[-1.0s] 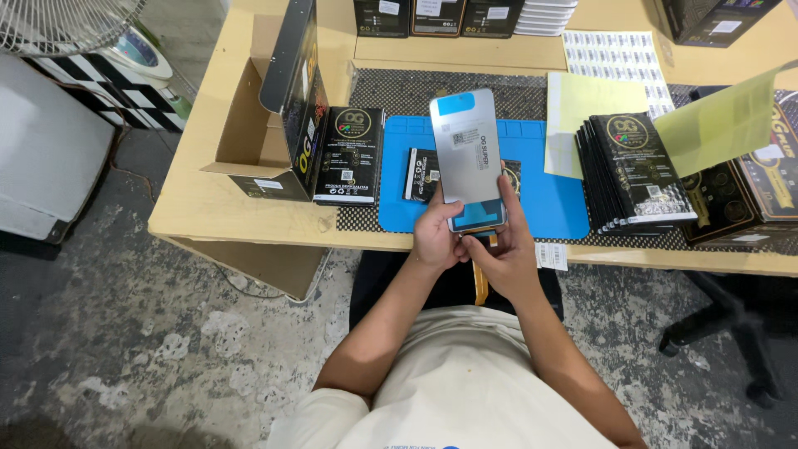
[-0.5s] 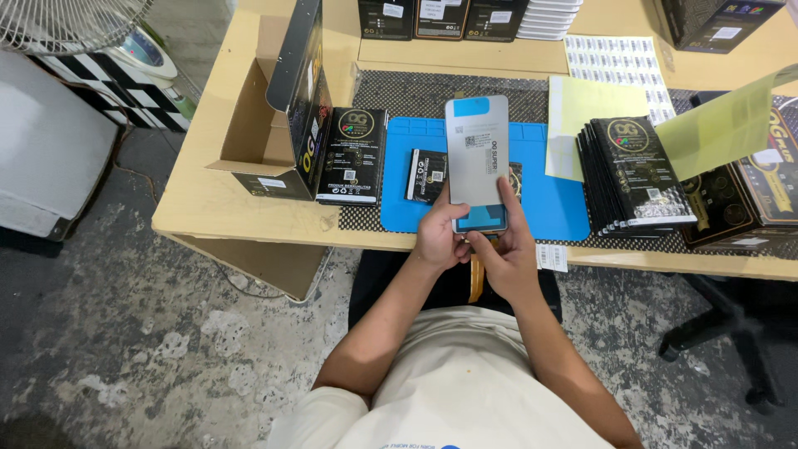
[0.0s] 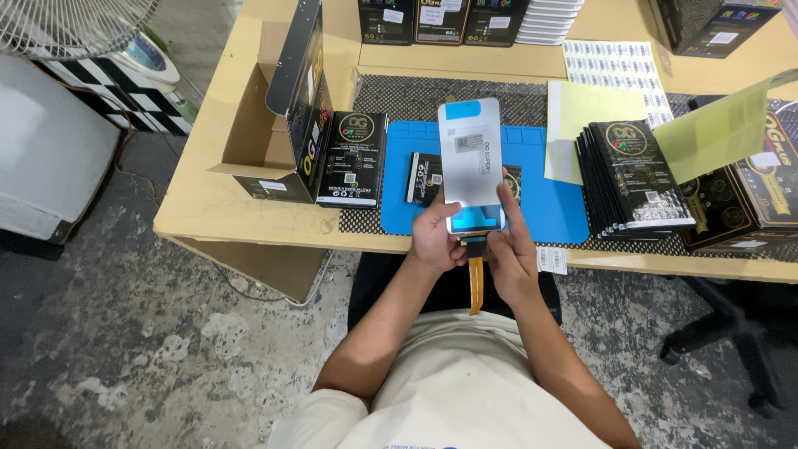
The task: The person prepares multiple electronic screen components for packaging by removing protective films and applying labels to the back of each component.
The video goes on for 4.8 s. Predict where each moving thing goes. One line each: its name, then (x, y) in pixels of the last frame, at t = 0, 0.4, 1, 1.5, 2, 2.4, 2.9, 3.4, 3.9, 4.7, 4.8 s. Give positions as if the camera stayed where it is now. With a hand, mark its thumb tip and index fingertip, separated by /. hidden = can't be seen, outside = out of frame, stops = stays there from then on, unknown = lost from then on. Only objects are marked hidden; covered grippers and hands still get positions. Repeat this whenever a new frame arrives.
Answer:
phone screen with orange flex cable: (471, 166) (475, 166) (498, 81) (514, 39) (533, 70) (535, 92) (542, 109) (520, 125) (519, 123) (553, 142) (551, 150)
left hand: (459, 203)/(461, 172) (462, 203)/(462, 172) (478, 145)/(474, 86) (480, 56)/outside (516, 114)/(543, 40) (523, 187)/(526, 100) (532, 254)/(534, 155) (520, 268)/(523, 187) (517, 243)/(506, 157) (530, 259)/(546, 168) (525, 265)/(546, 174)
right hand: (496, 235)/(509, 190) (498, 238)/(509, 196) (491, 199)/(553, 135) (505, 252)/(560, 195) (552, 243)/(552, 233) (552, 234)/(553, 232) (596, 237)/(580, 233) (552, 265)/(620, 195) (528, 267)/(591, 184) (558, 282)/(578, 242) (555, 286)/(569, 253)

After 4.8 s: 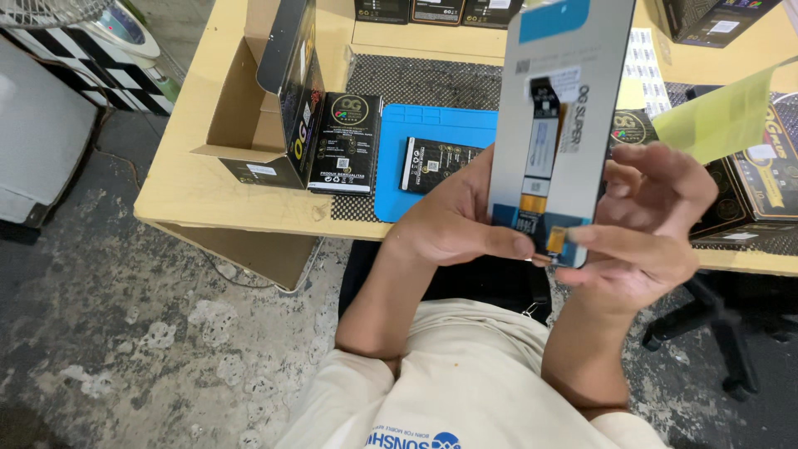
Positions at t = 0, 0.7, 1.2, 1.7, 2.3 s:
phone screen with orange flex cable: (560, 127) (546, 209) (544, 260) (546, 240) (531, 127)
left hand: (530, 247)/(553, 154) (473, 280)/(507, 275) (467, 304)/(507, 297) (464, 294)/(499, 297) (509, 216)/(505, 128)
right hand: (560, 269)/(576, 235) (560, 248)/(574, 231) (564, 315)/(580, 223) (572, 276)/(622, 227) (527, 174)/(612, 106)

